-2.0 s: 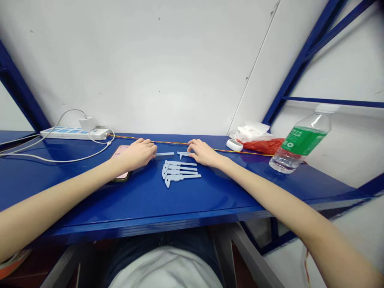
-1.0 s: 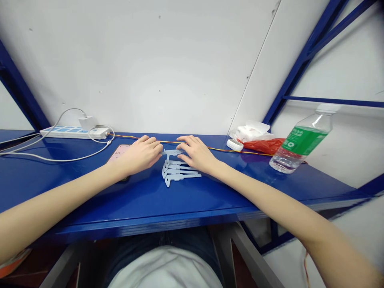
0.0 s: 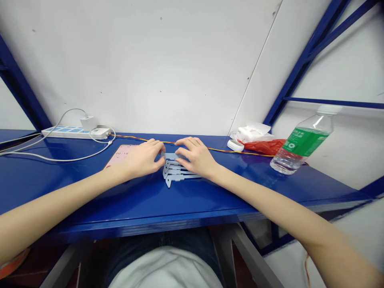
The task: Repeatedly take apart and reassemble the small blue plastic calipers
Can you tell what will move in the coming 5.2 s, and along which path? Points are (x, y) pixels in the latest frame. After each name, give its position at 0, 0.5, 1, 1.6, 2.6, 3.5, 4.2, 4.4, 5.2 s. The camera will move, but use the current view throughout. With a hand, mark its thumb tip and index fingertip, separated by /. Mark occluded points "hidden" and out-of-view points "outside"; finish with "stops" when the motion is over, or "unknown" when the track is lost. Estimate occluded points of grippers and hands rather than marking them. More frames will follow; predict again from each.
blue plastic caliper beam: (172, 156) (170, 151) (173, 156) (173, 159) (175, 153) (164, 143) (165, 154) stops
blue plastic caliper slider: (175, 157) (174, 153) (177, 156) (177, 160) (179, 154) (186, 149) (186, 155) hidden hidden
blue plastic caliper beam: (173, 162) (173, 162) (173, 162) (173, 162) (173, 162) (173, 162) (179, 160) (177, 155) (161, 159)
blue plastic caliper slider: (177, 162) (177, 162) (177, 162) (177, 162) (177, 162) (177, 162) (183, 161) (182, 155) (185, 158)
left hand: (162, 156)/(163, 157) (156, 152)/(159, 150) (161, 158)/(163, 162) (157, 153)/(156, 157) (160, 154)/(159, 158) (154, 142)/(151, 149) (155, 156)/(156, 157) (163, 154)/(161, 157) (153, 151)/(150, 155)
right hand: (176, 158)/(177, 157) (178, 154)/(179, 154) (177, 158)/(180, 157) (181, 158)/(183, 161) (181, 157)/(182, 155) (188, 151)/(187, 150) (182, 162)/(183, 162) (181, 158)/(181, 157) (177, 164)/(178, 160)

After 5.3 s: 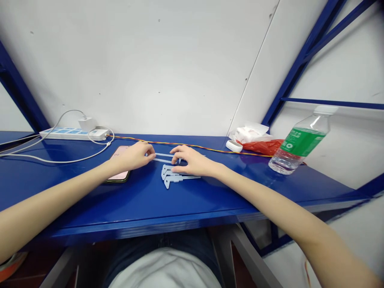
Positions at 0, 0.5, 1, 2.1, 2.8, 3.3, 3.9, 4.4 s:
blue plastic caliper beam: (170, 168) (172, 157) (160, 154) hidden hidden hidden hidden hidden
blue plastic caliper slider: (176, 168) (178, 158) (184, 155) hidden hidden hidden hidden hidden
blue plastic caliper beam: (170, 173) (170, 173) (170, 173) (174, 167) (173, 159) (163, 152) hidden hidden
blue plastic caliper slider: (176, 174) (176, 174) (176, 174) (179, 167) (178, 160) (185, 155) hidden hidden
left hand: (155, 154)/(152, 159) (170, 159)/(163, 166) (151, 151)/(144, 156) (164, 163)/(159, 169) (171, 159)/(165, 166) (159, 151)/(149, 157) (150, 153)/(145, 158) (162, 164)/(155, 170)
right hand: (172, 170)/(174, 168) (175, 162)/(175, 160) (186, 159)/(187, 156) (176, 170)/(176, 169) (176, 161)/(176, 159) (186, 157)/(185, 156) (171, 183)/(173, 180) (174, 179)/(178, 177)

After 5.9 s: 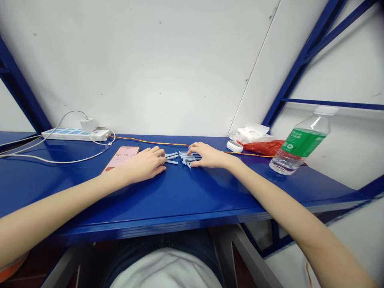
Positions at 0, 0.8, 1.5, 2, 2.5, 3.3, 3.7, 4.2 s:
blue plastic caliper beam: (170, 162) hidden hidden (167, 151) (170, 156) (173, 156) (171, 160) (171, 160)
blue plastic caliper slider: (188, 159) hidden hidden (183, 151) (177, 155) (177, 157) (175, 161) (175, 161)
left hand: (165, 168)/(162, 168) (158, 156)/(154, 159) (159, 153)/(156, 155) (160, 152)/(156, 153) (166, 156)/(162, 158) (168, 161)/(165, 159) (164, 161)/(164, 161) (157, 161)/(163, 161)
right hand: (191, 165)/(188, 158) (184, 156)/(183, 153) (184, 155)/(185, 153) (184, 153)/(183, 151) (177, 160)/(178, 155) (179, 158)/(179, 156) (176, 162)/(177, 161) (174, 163)/(176, 161)

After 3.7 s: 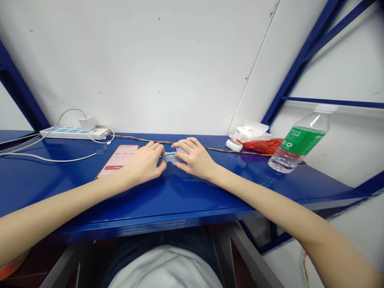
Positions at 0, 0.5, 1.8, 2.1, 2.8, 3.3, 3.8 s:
blue plastic caliper beam: (170, 158) (169, 159) (173, 170) stops
blue plastic caliper slider: (174, 159) (173, 159) (177, 170) stops
left hand: (162, 159)/(162, 159) (156, 159)/(161, 159) (155, 155)/(152, 158) (154, 154)/(151, 156) (153, 153)/(150, 155) (152, 151)/(148, 151) (153, 149)/(148, 149)
right hand: (174, 161)/(176, 159) (173, 162)/(175, 159) (188, 157)/(187, 155) (186, 156)/(184, 150) (187, 155)/(187, 152) (188, 154)/(187, 153) (188, 150)/(187, 148)

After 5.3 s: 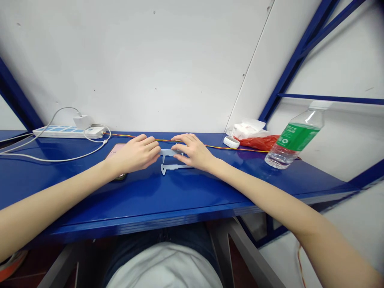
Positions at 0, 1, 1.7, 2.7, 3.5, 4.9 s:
blue plastic caliper beam: (167, 152) (168, 152) (167, 154) (168, 152) (170, 165) (170, 165)
blue plastic caliper slider: (171, 153) (172, 153) (171, 155) (172, 153) (174, 165) (174, 165)
left hand: (159, 154)/(154, 155) (161, 159)/(156, 158) (158, 156)/(158, 156) (159, 158)/(156, 161) (147, 152)/(145, 155) (155, 152)/(152, 153)
right hand: (174, 154)/(173, 152) (174, 155)/(174, 154) (173, 155)/(171, 155) (174, 155)/(175, 154) (182, 155)/(180, 153) (183, 153)/(182, 151)

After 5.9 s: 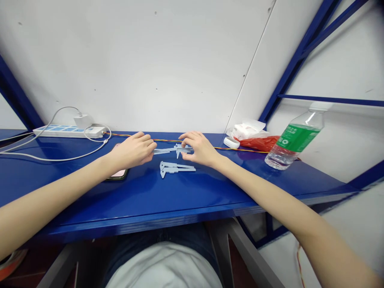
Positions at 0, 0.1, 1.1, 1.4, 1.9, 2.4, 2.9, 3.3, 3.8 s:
blue plastic caliper slider: (181, 150) (181, 151) (182, 151) (181, 151) (173, 150) (176, 147) (174, 153) (173, 153) (177, 153)
left hand: (153, 150)/(149, 153) (153, 150)/(150, 152) (153, 150)/(149, 152) (153, 151)/(149, 153) (157, 151)/(153, 154) (160, 151)/(154, 146) (162, 155)/(160, 154) (153, 153)/(156, 154) (157, 156)/(157, 156)
right hand: (183, 152)/(184, 150) (183, 152)/(184, 151) (183, 153)/(184, 151) (183, 152)/(184, 151) (175, 155)/(176, 150) (178, 150)/(179, 148) (174, 155)/(173, 155) (173, 155)/(175, 154) (174, 156)/(177, 155)

